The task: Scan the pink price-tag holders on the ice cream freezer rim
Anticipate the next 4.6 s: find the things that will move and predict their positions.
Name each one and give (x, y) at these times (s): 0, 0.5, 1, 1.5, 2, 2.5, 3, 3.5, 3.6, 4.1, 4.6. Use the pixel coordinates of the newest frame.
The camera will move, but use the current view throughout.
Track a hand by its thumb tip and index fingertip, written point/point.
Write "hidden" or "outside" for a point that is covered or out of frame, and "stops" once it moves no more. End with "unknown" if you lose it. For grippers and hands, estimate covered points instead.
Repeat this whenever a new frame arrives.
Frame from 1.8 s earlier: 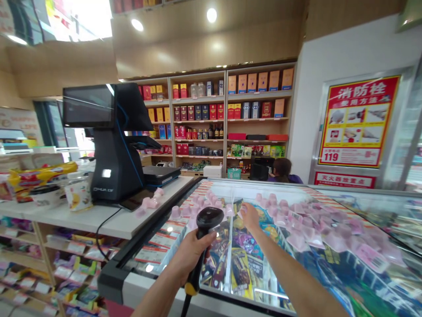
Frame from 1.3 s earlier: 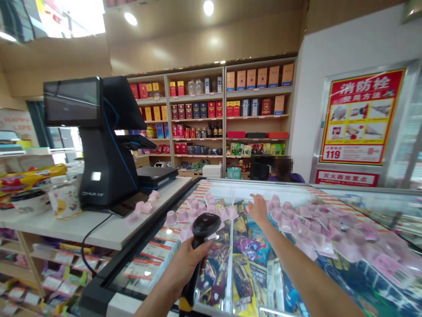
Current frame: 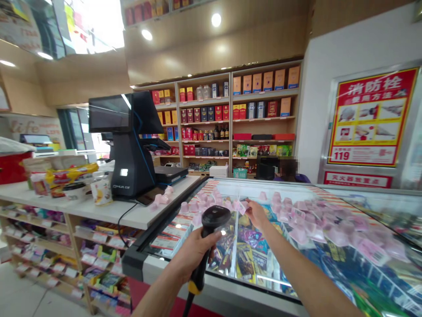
black and yellow barcode scanner: (209, 237) (206, 232) (221, 231) (214, 233) (215, 232) (212, 228) (214, 231) (218, 239) (217, 240) (209, 240) (206, 242)
pink jelly cup: (242, 208) (234, 212) hidden hidden hidden hidden hidden hidden hidden hidden hidden
pink jelly cup: hidden hidden (274, 208) (248, 203) (249, 203) (247, 205) (241, 209) hidden hidden hidden hidden
pink jelly cup: hidden hidden hidden hidden hidden hidden hidden hidden hidden (263, 220) (245, 208)
left hand: (225, 231)/(217, 239) (220, 226)/(213, 236) (234, 225)/(228, 236) (227, 227)/(221, 236) (227, 228)/(221, 237) (224, 224)/(218, 231) (226, 224)/(221, 233) (233, 234)/(228, 239) (231, 235)/(226, 241) (224, 236)/(219, 241) (220, 236)/(214, 245)
right hand: (248, 205)/(246, 200) (238, 212)/(234, 207) (272, 210)/(272, 205) (252, 198)/(250, 199) (253, 197)/(251, 197) (250, 200)/(247, 199) (242, 205)/(241, 203) (288, 227)/(281, 223) (290, 227)/(287, 224) (269, 214)/(262, 214) (250, 202)/(244, 203)

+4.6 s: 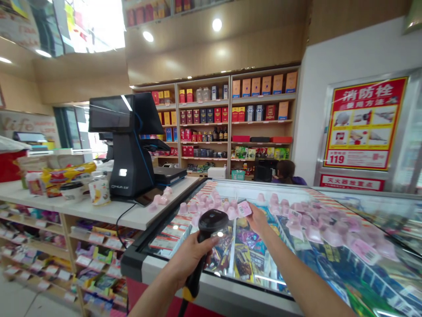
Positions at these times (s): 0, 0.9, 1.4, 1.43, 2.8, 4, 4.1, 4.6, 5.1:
black and yellow barcode scanner: (206, 241) (209, 233) (211, 237) (212, 237) (217, 231) (215, 235) (214, 234) (210, 230) (210, 227)
pink jelly cup: hidden hidden (278, 215) (275, 218) (242, 210) hidden hidden hidden hidden
left hand: (221, 236)/(214, 245) (221, 228)/(216, 237) (225, 231)/(218, 239) (225, 232)/(219, 240) (229, 224)/(223, 233) (227, 229)/(220, 236) (227, 229)/(220, 235) (223, 224)/(218, 232) (221, 222)/(216, 232)
right hand: (249, 204)/(243, 204) (254, 209)/(253, 204) (278, 221)/(274, 215) (273, 217)/(270, 213) (256, 206)/(258, 200) (249, 205)/(247, 201) (250, 207)/(247, 203) (236, 214)/(234, 210) (259, 200)/(258, 195)

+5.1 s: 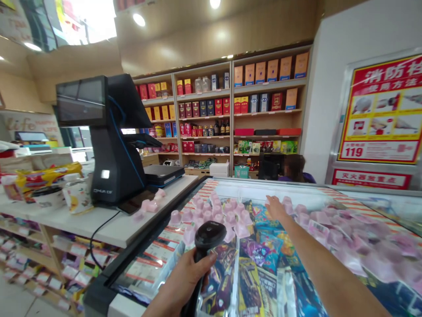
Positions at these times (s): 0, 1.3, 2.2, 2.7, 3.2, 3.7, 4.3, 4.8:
black and yellow barcode scanner: (202, 258) (209, 279) (207, 255) (215, 291) (209, 298) (215, 259) (215, 259) (204, 298)
pink jelly cup: (268, 202) (258, 222) hidden hidden hidden hidden hidden hidden
pink jelly cup: hidden hidden hidden (289, 204) (289, 204) (289, 204) (275, 205) (256, 223)
left hand: (217, 251)/(211, 264) (231, 271)/(222, 280) (224, 249)/(217, 259) (238, 285)/(227, 289) (235, 291)/(222, 296) (233, 251)/(225, 262) (231, 250)/(225, 259) (227, 290)/(218, 293)
right hand: (267, 204)/(265, 197) (258, 218)/(258, 214) unknown

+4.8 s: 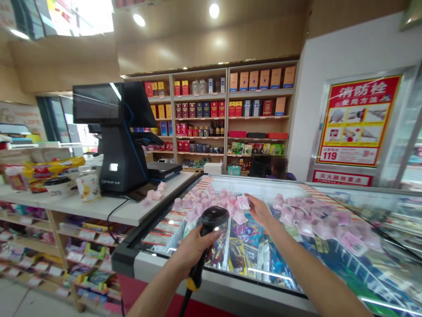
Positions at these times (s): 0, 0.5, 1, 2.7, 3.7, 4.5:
black and yellow barcode scanner: (208, 238) (204, 241) (196, 233) (223, 232) (219, 230) (229, 228)
pink jelly cup: (243, 203) (238, 202) (228, 221) hidden hidden hidden
pink jelly cup: hidden hidden hidden hidden (272, 203) (261, 199)
left hand: (222, 231)/(216, 237) (218, 236)/(212, 241) (211, 228)/(204, 236) (237, 226)/(229, 233) (232, 224)/(226, 229) (243, 224)/(236, 229)
right hand: (247, 198)/(246, 196) (243, 196)/(241, 194) (229, 216)/(226, 213) (261, 202)/(260, 201) (271, 205)/(269, 203) (267, 196)/(266, 192)

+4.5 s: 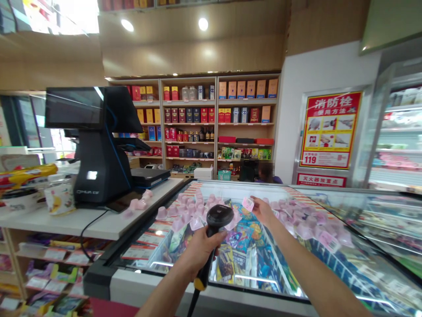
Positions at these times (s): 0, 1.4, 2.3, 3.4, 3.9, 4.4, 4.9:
black and yellow barcode scanner: (214, 236) (200, 231) (205, 235) (201, 231) (203, 235) (208, 239) (198, 233)
pink jelly cup: hidden hidden hidden (264, 210) (253, 203) (244, 205) (235, 206)
left hand: (228, 231)/(221, 237) (213, 224)/(207, 233) (219, 230)/(214, 236) (213, 225)/(207, 234) (217, 228)/(211, 235) (221, 233)/(213, 241) (211, 226)/(205, 235)
right hand: (253, 201)/(252, 197) (260, 200)/(259, 193) (244, 199)/(241, 196) (239, 204)/(236, 200) (255, 202)/(251, 199) unknown

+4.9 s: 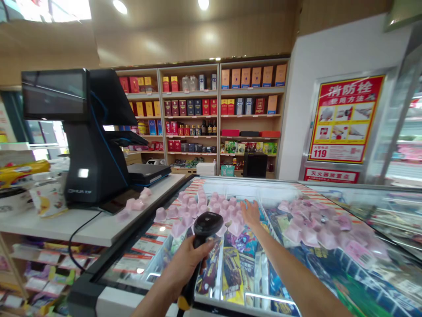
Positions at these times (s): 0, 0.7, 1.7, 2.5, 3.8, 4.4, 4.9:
black and yellow barcode scanner: (200, 247) (197, 243) (203, 264) (203, 254) (210, 274) (203, 264) (194, 259)
pink jelly cup: hidden hidden hidden hidden (262, 213) (252, 213) (235, 213)
left hand: (216, 239)/(209, 248) (213, 235)/(206, 248) (223, 256)/(213, 265) (222, 246)/(213, 254) (231, 263)/(221, 270) (222, 257)/(212, 265) (212, 248)/(205, 257)
right hand: (243, 203)/(245, 201) (264, 201)/(266, 194) (257, 204)/(252, 204) (252, 203)/(248, 203) (270, 208)/(262, 208) (256, 210)/(251, 208) (236, 212)/(236, 207)

